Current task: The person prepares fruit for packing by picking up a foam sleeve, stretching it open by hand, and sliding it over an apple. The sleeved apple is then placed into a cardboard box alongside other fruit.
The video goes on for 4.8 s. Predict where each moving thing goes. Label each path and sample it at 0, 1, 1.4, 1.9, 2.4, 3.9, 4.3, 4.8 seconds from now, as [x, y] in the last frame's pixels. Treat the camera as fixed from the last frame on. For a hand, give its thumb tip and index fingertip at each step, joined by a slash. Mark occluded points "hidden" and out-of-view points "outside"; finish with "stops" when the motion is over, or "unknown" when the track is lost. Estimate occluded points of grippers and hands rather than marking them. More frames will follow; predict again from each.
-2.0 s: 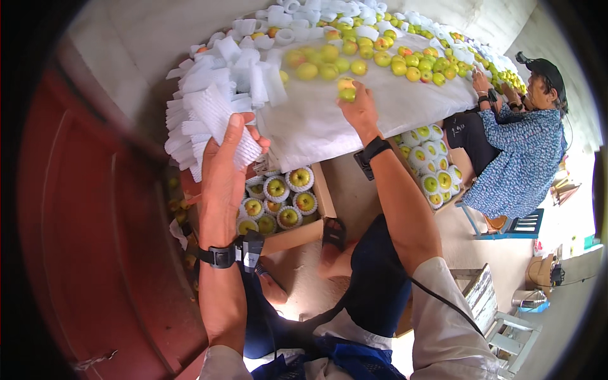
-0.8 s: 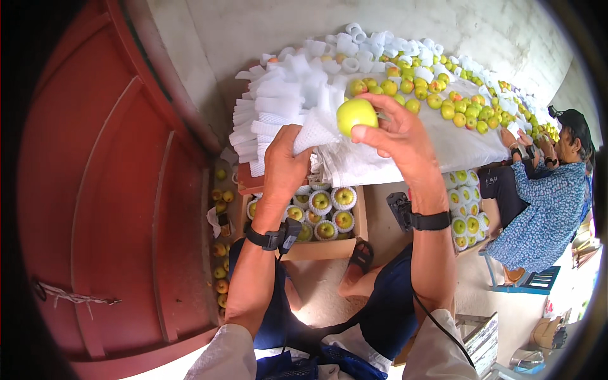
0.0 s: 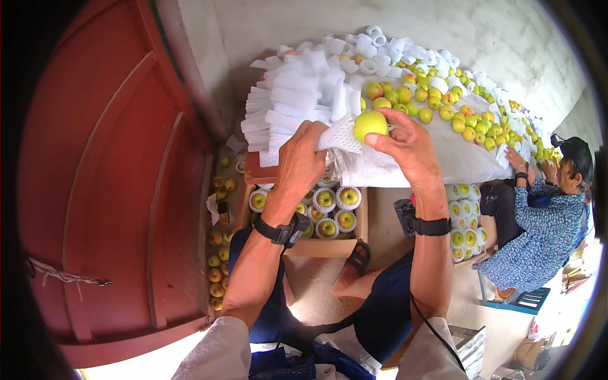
green apple: [371, 127] [366, 133] [358, 136] [346, 139] [340, 139] stops
white foam net sleeve: [339, 136] [337, 138] [334, 139] [329, 138] [325, 136] [323, 140] [320, 137] [330, 132]
left hand: [323, 147]/[326, 132] [317, 149]/[319, 137] [322, 148]/[324, 133] [338, 158]/[332, 128] [345, 157]/[334, 122] [351, 156]/[334, 117] [357, 157]/[332, 115] [349, 154]/[333, 110]
right hand: [370, 137]/[375, 115] [359, 153]/[369, 118] [351, 155]/[367, 116] [341, 158]/[358, 126] [335, 157]/[353, 126] [353, 148]/[354, 131] [351, 148]/[350, 127] [350, 149]/[348, 124]

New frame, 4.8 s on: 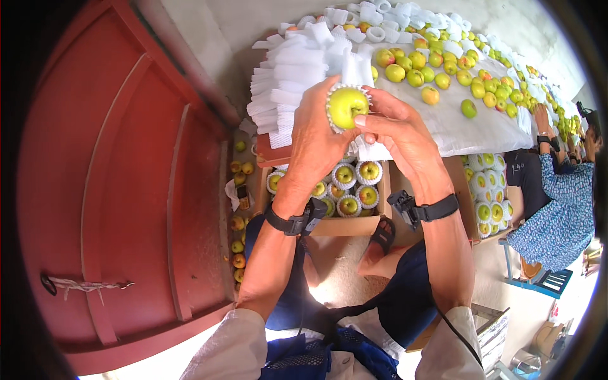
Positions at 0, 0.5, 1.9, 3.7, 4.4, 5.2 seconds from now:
green apple: [348, 107] [342, 111] [347, 106] [334, 101] [349, 106] [351, 106]
white foam net sleeve: [337, 104] [341, 99] [348, 95] [354, 88] [369, 97] [374, 98]
left hand: [362, 127]/[338, 80] [344, 129]/[330, 90] [340, 114]/[330, 97] [350, 110]/[332, 97] [363, 129]/[344, 88] [363, 130]/[345, 88]
right hand: [361, 121]/[356, 95] [349, 125]/[352, 95] [359, 117]/[364, 97] [357, 125]/[348, 98] [401, 89]/[406, 83] [382, 105]/[388, 91]

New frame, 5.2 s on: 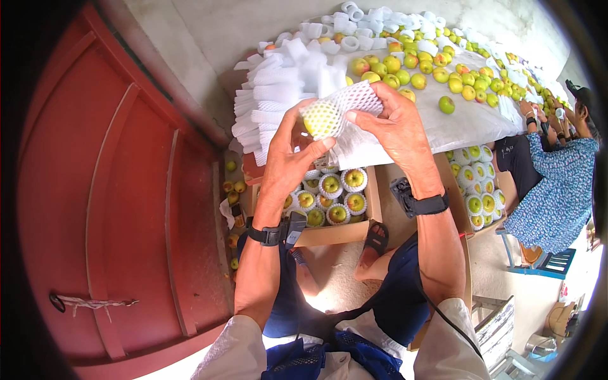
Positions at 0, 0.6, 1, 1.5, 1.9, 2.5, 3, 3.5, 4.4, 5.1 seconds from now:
green apple: [321, 120] [316, 114] [312, 112] [306, 112] [299, 113] [307, 115] [300, 121] [298, 112] [331, 137] [333, 138]
white foam net sleeve: [342, 109] [333, 105] [324, 102] [312, 103] [307, 105] [314, 108] [307, 112] [306, 110] [337, 139] [327, 141]
left hand: [334, 140]/[315, 103] [333, 131]/[312, 100] [330, 125]/[304, 101] [322, 121]/[295, 101] [320, 121]/[289, 103] [330, 124]/[299, 105] [323, 121]/[301, 110] [300, 110]/[301, 103] [332, 159]/[318, 95] [314, 159]/[322, 108]
right hand: [349, 115]/[356, 101] [344, 116]/[341, 94] [342, 117]/[337, 92] [338, 117]/[325, 94] [340, 120]/[316, 96] [347, 128]/[315, 102] [335, 131]/[309, 109] [338, 110]/[333, 85] [348, 100]/[346, 110] [358, 118]/[344, 102]

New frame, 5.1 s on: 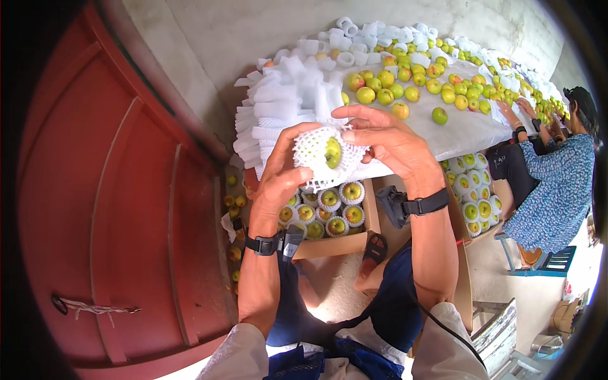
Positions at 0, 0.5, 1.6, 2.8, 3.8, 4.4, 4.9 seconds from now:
green apple: [328, 153] [303, 122] [320, 130] [324, 138] [314, 162] [311, 190] [320, 219]
white foam net sleeve: [323, 156] [305, 131] [322, 125] [324, 138] [315, 163] [308, 194] [318, 222]
left hand: [310, 173]/[317, 125] [288, 142]/[286, 107] [294, 126]/[321, 131] [311, 141]/[316, 140] [300, 162]/[306, 160] [298, 181]/[299, 180] [257, 149]/[264, 150]
right hand: [350, 134]/[338, 119] [339, 133]/[326, 117] [327, 144]/[329, 104] [330, 136]/[336, 122] [312, 184]/[316, 136] [317, 201]/[309, 171] [323, 229]/[316, 208]

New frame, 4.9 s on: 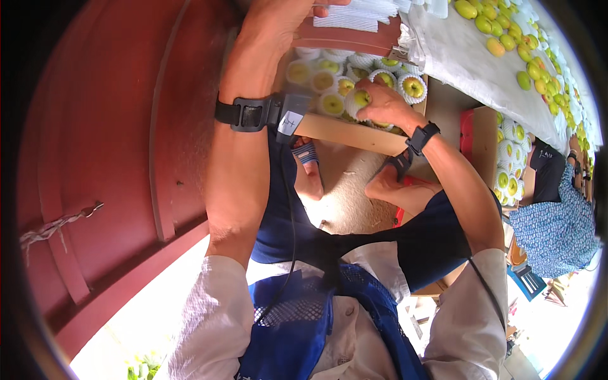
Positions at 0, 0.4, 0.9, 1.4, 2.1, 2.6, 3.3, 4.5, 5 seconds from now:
green apple: [360, 101] [350, 68] [347, 67] [341, 69] hidden hidden hidden hidden hidden
white foam net sleeve: [356, 104] [348, 69] [345, 68] [340, 70] hidden hidden hidden hidden hidden
white foam net sleeve: hidden hidden hidden outside outside outside [449, 3] [452, 28] [469, 25]
right hand: [361, 114]/[358, 86] [349, 78]/[359, 49] [343, 77]/[359, 54] [339, 81]/[356, 60] [395, 68]/[397, 52] [439, 26]/[435, 27] [449, 19]/[451, 23] [460, 51]/[462, 48] [481, 50]/[480, 48]

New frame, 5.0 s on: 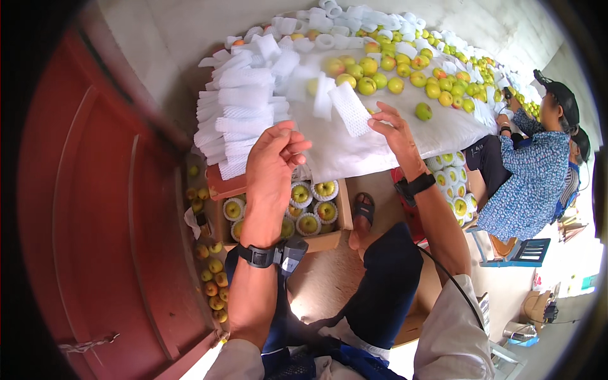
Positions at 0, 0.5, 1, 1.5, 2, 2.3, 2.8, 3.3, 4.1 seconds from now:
white foam net sleeve: [351, 109] [310, 132] [305, 126] [331, 137] [353, 161] [339, 167] [339, 182] [330, 158] [333, 160]
left hand: [285, 133]/[291, 126] [307, 127]/[312, 124] [300, 124]/[301, 118] [318, 126]/[323, 132] [338, 149]/[340, 140] [329, 153]/[334, 144] [335, 170]/[340, 161] [328, 152]/[321, 146] [311, 151]/[307, 140]
right hand: [371, 123]/[371, 118] [346, 143]/[343, 144] [344, 150]/[338, 149] [355, 138]/[352, 133] [359, 145]/[351, 134] [361, 158]/[343, 144] [352, 171]/[336, 156] [342, 158]/[344, 146] [348, 152]/[355, 143]

